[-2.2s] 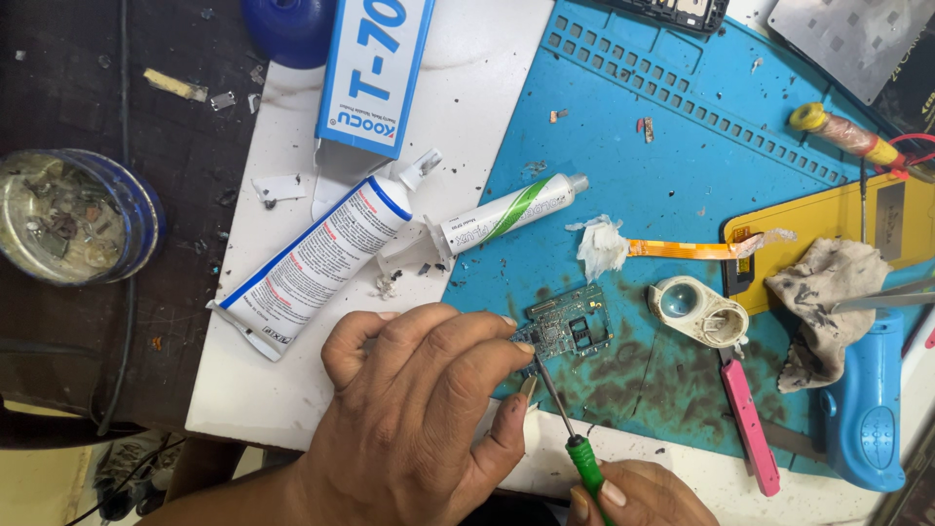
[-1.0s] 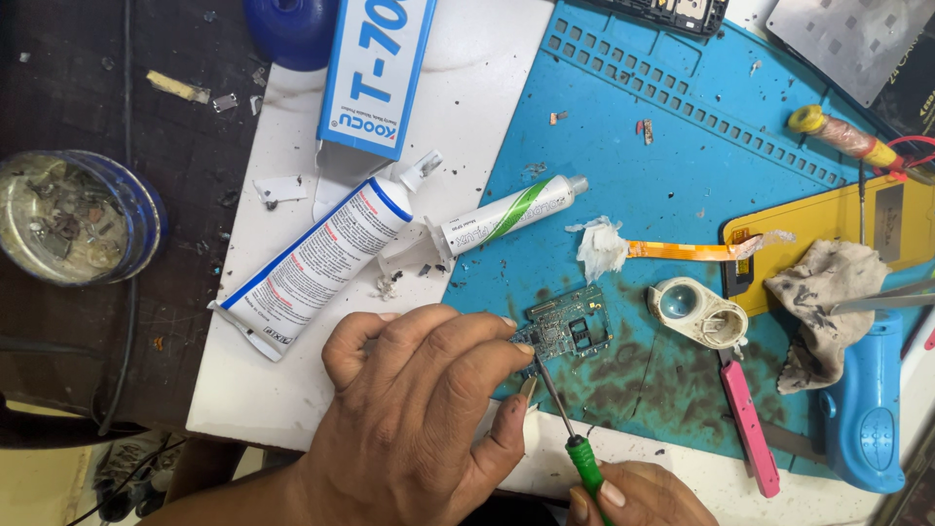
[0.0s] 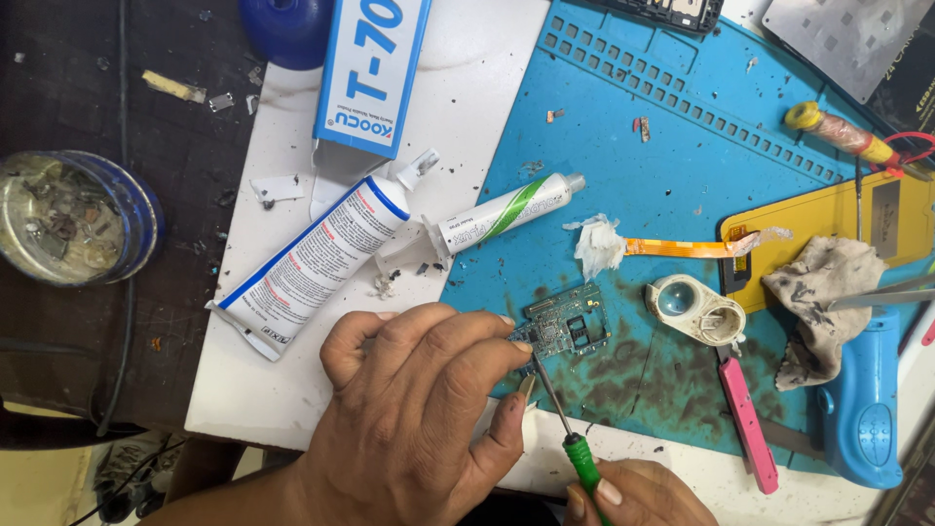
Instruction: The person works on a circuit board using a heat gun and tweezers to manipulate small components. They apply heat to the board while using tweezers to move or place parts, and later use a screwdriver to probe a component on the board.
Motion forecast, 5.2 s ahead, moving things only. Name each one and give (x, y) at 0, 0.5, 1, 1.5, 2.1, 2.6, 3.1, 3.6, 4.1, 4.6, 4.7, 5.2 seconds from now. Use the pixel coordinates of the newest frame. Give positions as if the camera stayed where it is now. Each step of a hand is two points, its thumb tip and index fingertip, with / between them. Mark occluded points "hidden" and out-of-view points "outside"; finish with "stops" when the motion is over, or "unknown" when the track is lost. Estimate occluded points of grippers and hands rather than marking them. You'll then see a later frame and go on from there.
small circuit board: (555, 329) (555, 327) (554, 328) (553, 329) (563, 334) (567, 421) (582, 436) (550, 418) (546, 388) (546, 378) stops
green-handled screwdriver-like tool: (580, 454) (580, 454) (580, 453) (583, 453) (616, 465) (703, 513) outside outside (616, 487) (592, 476) stops
left hand: (519, 406)/(511, 339) (520, 404)/(512, 340) (521, 404)/(512, 342) (518, 405)/(513, 344) (526, 407)/(515, 344) (508, 457)/(573, 402) (542, 469)/(592, 402) (530, 443)/(554, 366) (527, 439)/(531, 365) (525, 438)/(514, 396) stops
right hand: (576, 477)/(608, 466) (577, 481)/(605, 468) (576, 477)/(604, 467) (585, 476)/(609, 464) (590, 496)/(607, 481) outside/(731, 521) outside outside (608, 504)/(649, 500) (590, 500)/(617, 493) (590, 504)/(618, 491) (586, 498)/(614, 487)

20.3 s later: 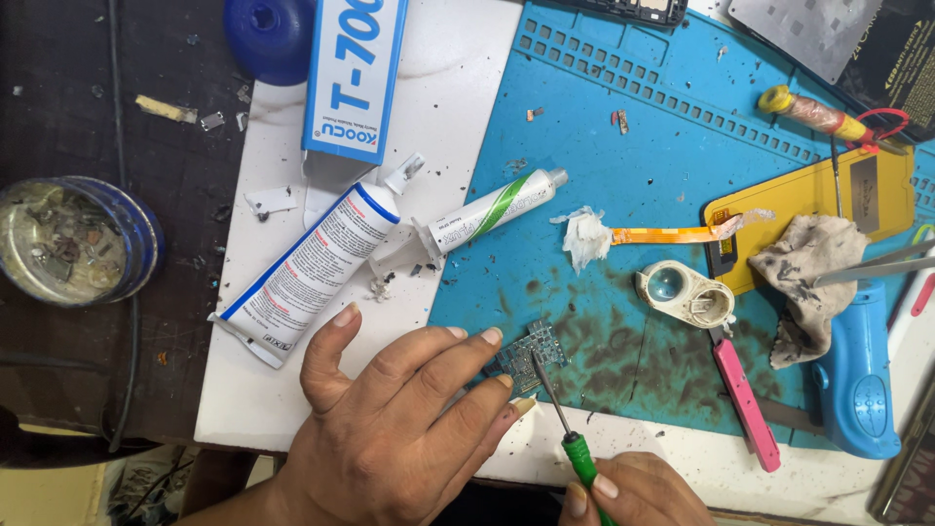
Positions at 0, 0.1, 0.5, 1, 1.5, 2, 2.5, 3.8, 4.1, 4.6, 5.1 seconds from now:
small circuit board: (527, 355) (527, 355) (527, 355) (528, 356) (526, 355) (526, 355) (527, 356) (528, 357) (530, 354) (549, 364) (605, 391)
green-handled screwdriver-like tool: (579, 454) (578, 454) (579, 453) (577, 452) (579, 449) (580, 452) (578, 455) (580, 456) (579, 451) (629, 479) outside
left hand: (512, 419)/(498, 386) (513, 420)/(497, 386) (512, 420)/(498, 388) (512, 421)/(499, 387) (514, 419)/(498, 388) (512, 419)/(499, 388) (513, 419)/(498, 389) (514, 420)/(498, 389) (513, 419)/(499, 388) (522, 421)/(517, 369) (582, 426)/(584, 370)
right hand: (576, 471)/(599, 467) (577, 472)/(598, 468) (577, 471)/(600, 466) (577, 471)/(600, 466) (580, 469)/(604, 463) (578, 469)/(601, 465) (577, 469)/(601, 466) (579, 470)/(604, 466) (579, 467)/(604, 465) (630, 489)/(666, 490) outside

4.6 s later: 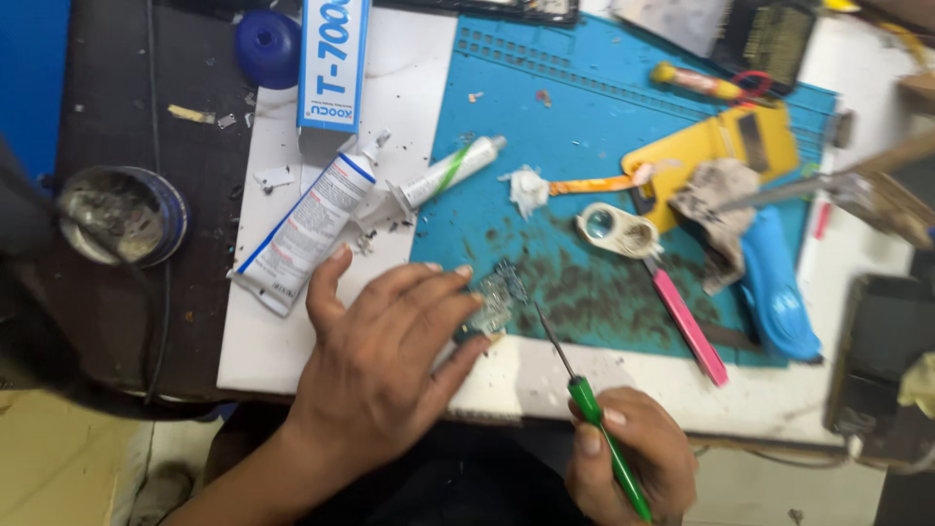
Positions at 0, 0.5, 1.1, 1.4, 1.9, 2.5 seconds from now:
small circuit board: (497, 297) (545, 316) (518, 318) (522, 332) (517, 334) (505, 357)
green-handled screwdriver-like tool: (590, 409) outside outside outside outside hidden
left hand: (481, 349)/(470, 302) (534, 354)/(522, 294) (503, 361)/(475, 319) (505, 373)/(486, 324) (498, 372)/(482, 322) (491, 390)/(481, 353)
right hand: (594, 421)/(620, 410) outside outside outside outside (859, 503)/(847, 483)

